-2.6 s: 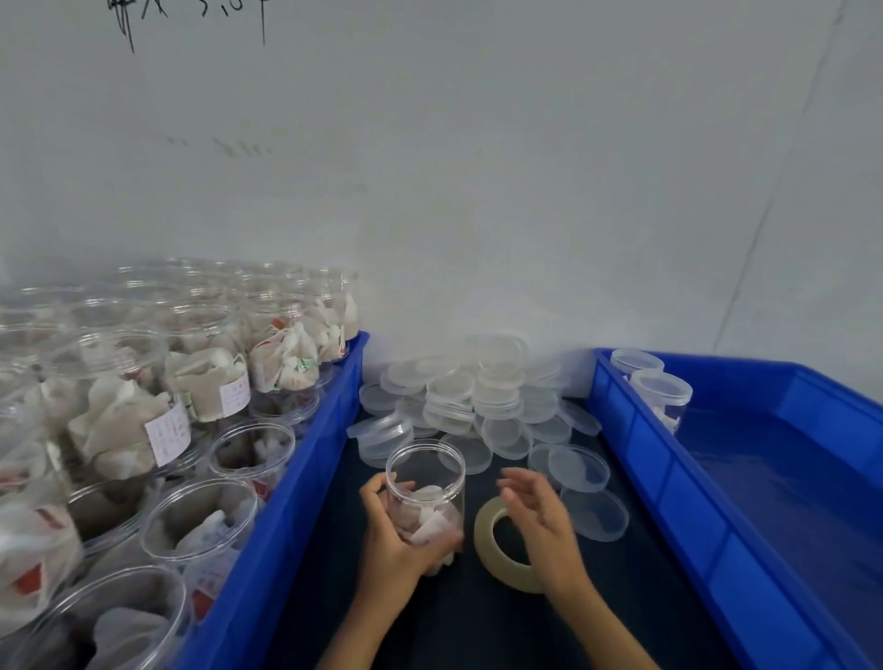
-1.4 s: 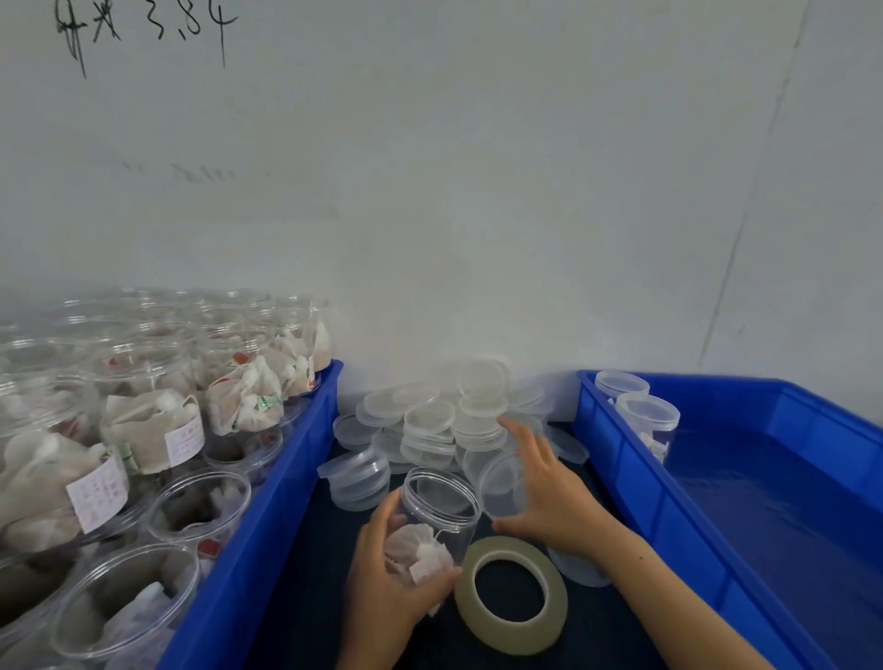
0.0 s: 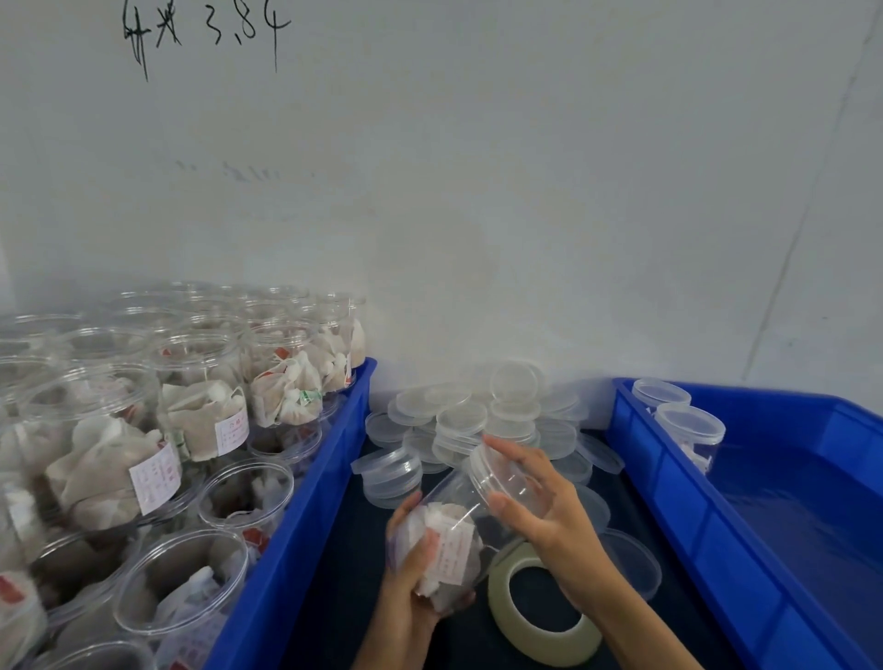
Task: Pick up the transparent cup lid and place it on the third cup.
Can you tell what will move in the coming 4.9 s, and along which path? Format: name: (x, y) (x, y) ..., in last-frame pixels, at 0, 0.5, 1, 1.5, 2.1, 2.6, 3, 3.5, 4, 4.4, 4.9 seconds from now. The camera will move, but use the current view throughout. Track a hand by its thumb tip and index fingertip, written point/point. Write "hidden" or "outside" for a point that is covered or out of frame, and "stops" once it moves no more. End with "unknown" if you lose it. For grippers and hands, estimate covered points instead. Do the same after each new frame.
transparent plastic cup with white bag: (455, 536) (460, 542) (464, 548) (468, 553) (469, 566) (448, 542) (455, 546) (452, 532) (466, 546) (457, 538) (462, 574)
transparent cup lid: (508, 481) (512, 501) (507, 496) (504, 491) (495, 502) (504, 503) (487, 491) (496, 472) (497, 485) (486, 473) (466, 517)
right hand: (482, 503)/(480, 444) (505, 532)/(464, 473) unknown

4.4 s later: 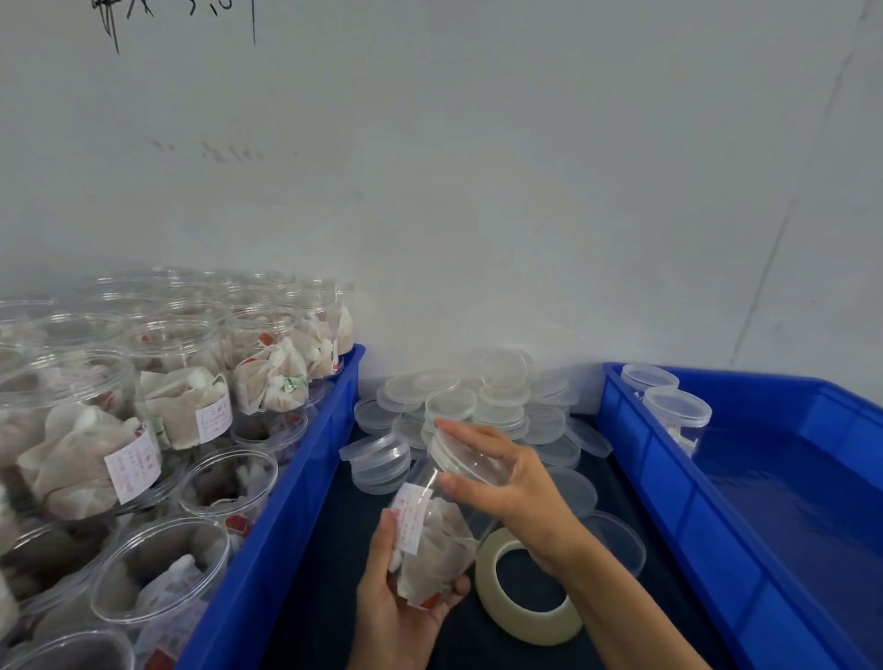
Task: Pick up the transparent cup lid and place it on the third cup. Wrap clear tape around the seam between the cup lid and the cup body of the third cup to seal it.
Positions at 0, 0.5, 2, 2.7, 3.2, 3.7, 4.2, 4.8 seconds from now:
transparent plastic cup with white bag: (443, 522) (447, 558) (412, 538) (412, 538) (412, 538) (412, 538) (434, 574) (458, 580)
transparent cup lid: (470, 457) (450, 501) (409, 492) (409, 492) (409, 492) (409, 492) (425, 497) (450, 503)
roll of clear tape: (531, 584) (531, 584) (533, 535) (539, 537) (537, 550) (566, 515) (554, 514) (515, 510)
left hand: (395, 509)/(443, 495) (484, 598)/(436, 482) (540, 550)/(531, 501) (502, 532)/(513, 544) (486, 545)/(495, 543) (457, 538)/(351, 456) (464, 543)/(417, 473) (478, 540)/(448, 499)
right hand: (434, 486)/(431, 425) (417, 548)/(421, 457) (535, 556)/(523, 508) (522, 575)/(506, 521) (520, 558)/(508, 554) (534, 526)/(537, 547) (525, 523)/(531, 545) (489, 500)/(495, 529)

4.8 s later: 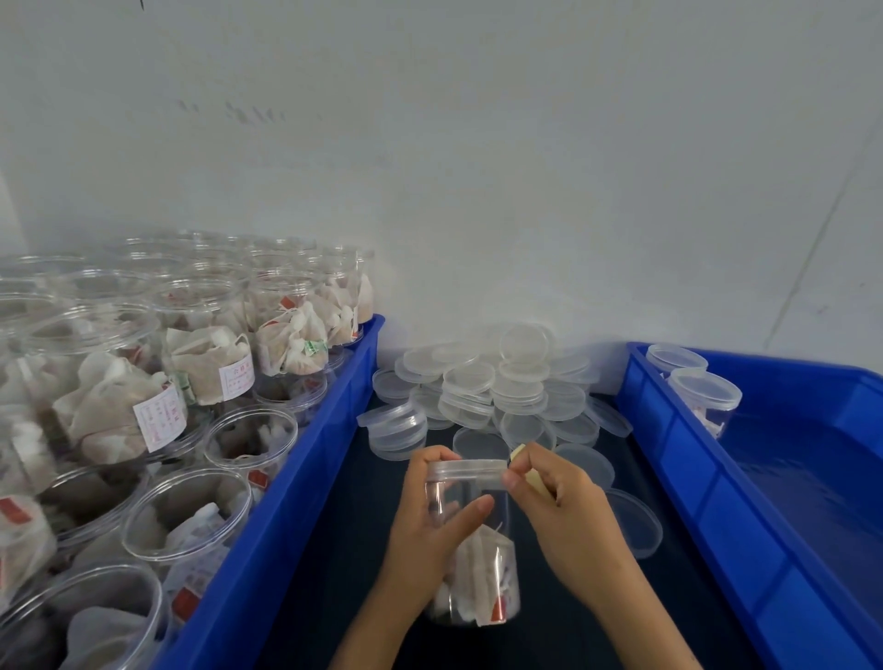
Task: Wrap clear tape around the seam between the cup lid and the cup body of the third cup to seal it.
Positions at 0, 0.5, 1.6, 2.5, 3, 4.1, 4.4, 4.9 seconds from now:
transparent plastic cup with white bag: (472, 544) (470, 544) (470, 550) (471, 554) (470, 558) (471, 556) (464, 557) (452, 545)
roll of clear tape: (533, 479) (527, 478) (531, 481) (594, 497) hidden hidden (563, 512) (558, 502)
left hand: (493, 507)/(464, 466) (492, 506)/(462, 460) (479, 472)/(463, 461) (479, 481)/(459, 463) (470, 486)/(456, 474) (507, 501)/(464, 460) (491, 501)/(465, 460) (468, 479)/(464, 459)
right hand: (506, 468)/(511, 496) (496, 463)/(501, 491) (498, 464)/(503, 489) (516, 505)/(507, 470) (485, 478)/(468, 436) (505, 485)/(496, 457) (500, 489)/(493, 442) (489, 473)/(482, 464)

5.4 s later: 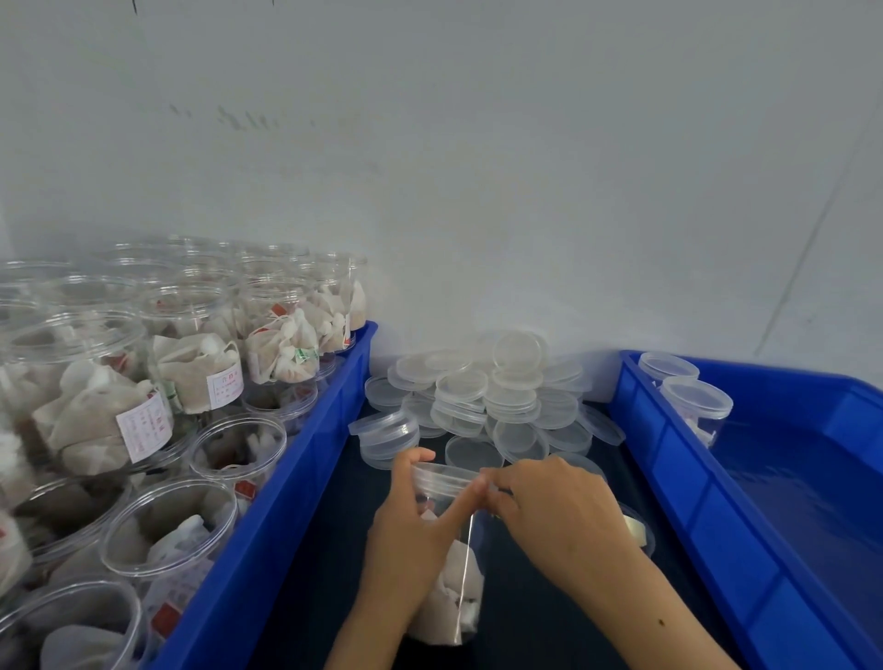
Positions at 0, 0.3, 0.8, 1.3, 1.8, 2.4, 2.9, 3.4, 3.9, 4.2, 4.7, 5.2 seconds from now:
transparent plastic cup with white bag: (447, 557) (446, 556) (435, 555) (422, 557) (429, 553) (421, 551) (421, 546) (432, 550) (422, 547) (431, 554) stops
transparent cup lid: (453, 479) (453, 481) (444, 481) (434, 480) (439, 481) (423, 478) (429, 474) (446, 481) (430, 475) (437, 479) stops
roll of clear tape: (582, 515) (571, 513) (552, 508) (537, 510) hidden hidden hidden (529, 527) (525, 522) (535, 508) hidden hidden
left hand: (482, 492)/(446, 455) (484, 488)/(446, 465) (467, 487)/(438, 465) (448, 477)/(431, 462) (451, 477)/(438, 469) (465, 495)/(395, 488) (457, 497)/(395, 472) (489, 508)/(417, 475) (472, 511)/(412, 462) (468, 519)/(423, 477) (461, 518)/(431, 480) (447, 513)/(439, 484)
right hand: (484, 484)/(485, 487) (493, 492)/(477, 479) (506, 494)/(520, 545) (474, 486)/(470, 460) (468, 477)/(447, 455) (460, 484)/(446, 445) (465, 484)/(450, 444) (489, 497)/(464, 458) (472, 486)/(487, 461) (498, 498)/(484, 504) (482, 479)/(465, 456) (475, 480)/(454, 442)

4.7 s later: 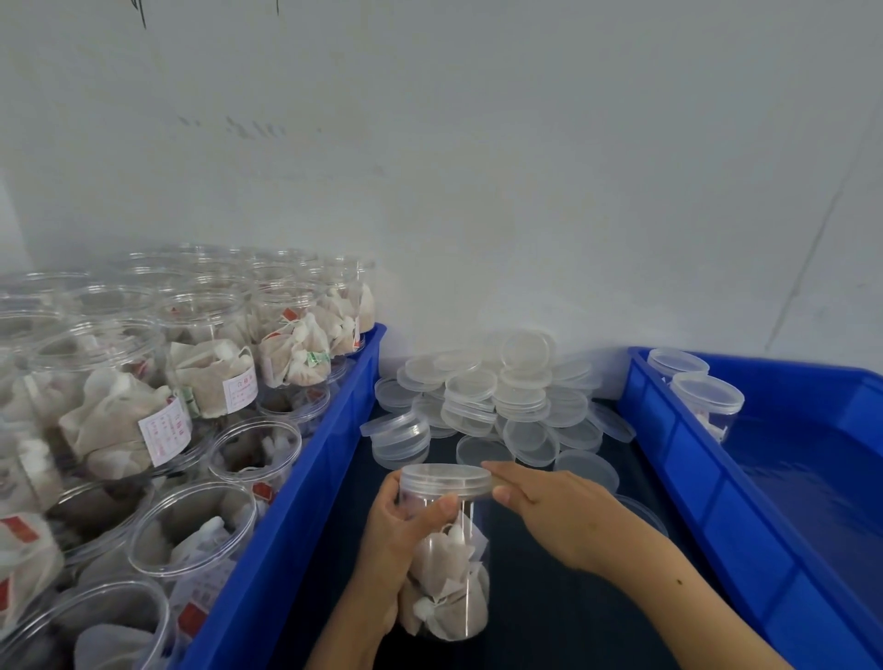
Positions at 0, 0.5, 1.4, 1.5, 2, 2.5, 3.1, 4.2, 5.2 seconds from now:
transparent plastic cup with white bag: (446, 554) (443, 556) (423, 559) (423, 557) (431, 563) (445, 567) (444, 559) (455, 571) (444, 562)
transparent cup lid: (447, 479) (448, 481) (428, 486) (428, 483) (431, 485) (445, 487) (442, 483) (456, 489) (449, 487)
left hand: (475, 516)/(444, 480) (461, 511)/(452, 483) (453, 520)/(438, 463) (451, 515)/(438, 464) (444, 518)/(444, 476) (448, 499)/(461, 490) (485, 507)/(434, 462) (476, 515)/(470, 494) (481, 516)/(446, 467)
right hand: (495, 477)/(478, 455) (488, 478)/(466, 441) (468, 489)/(447, 454) (470, 484)/(443, 450) (469, 484)/(452, 444) (478, 489)/(456, 466) (489, 484)/(470, 457) (495, 493)/(483, 471) (481, 502)/(465, 462)

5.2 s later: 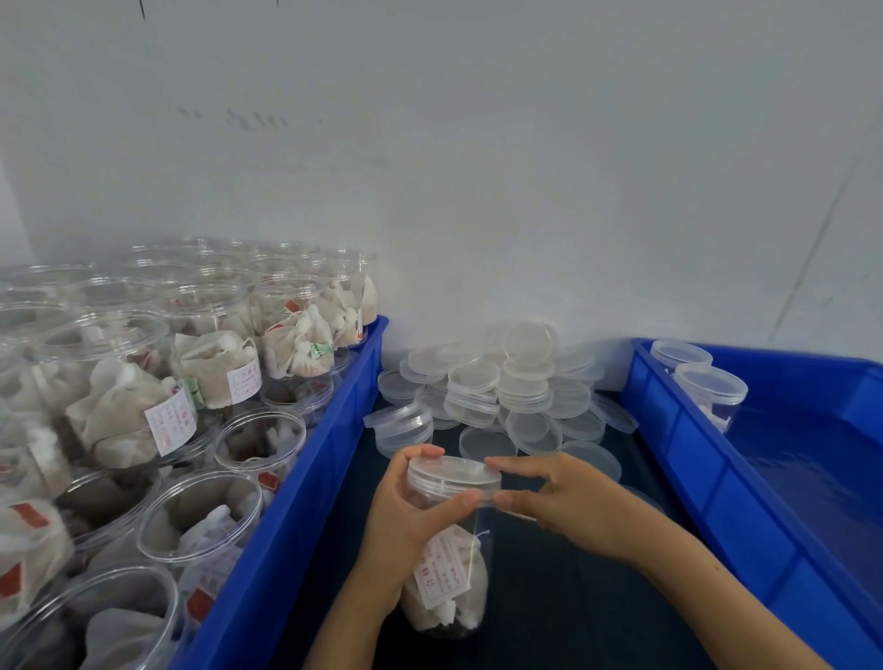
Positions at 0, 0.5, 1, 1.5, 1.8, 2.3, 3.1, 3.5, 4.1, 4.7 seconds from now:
transparent plastic cup with white bag: (448, 548) (459, 551) (466, 543) (462, 537) (455, 540) (447, 545) (456, 529) (445, 526) (459, 542) (454, 535)
roll of clear tape: (552, 511) (554, 507) (553, 494) (545, 495) (545, 489) (542, 505) (537, 531) (537, 518) (536, 497) (539, 515)
left hand: (485, 504)/(450, 456) (480, 513)/(457, 460) (449, 475)/(457, 453) (500, 492)/(450, 446) (490, 492)/(445, 448) (459, 503)/(438, 453) (487, 494)/(419, 410) (487, 492)/(438, 438) (455, 480)/(458, 456) (486, 515)/(445, 447)
right hand: (485, 490)/(468, 451) (498, 493)/(471, 459) (495, 492)/(485, 445) (492, 475)/(484, 433) (501, 472)/(475, 442) (474, 480)/(462, 466) (490, 480)/(474, 480) (483, 480)/(479, 497) (490, 468)/(470, 450) (489, 479)/(493, 495)

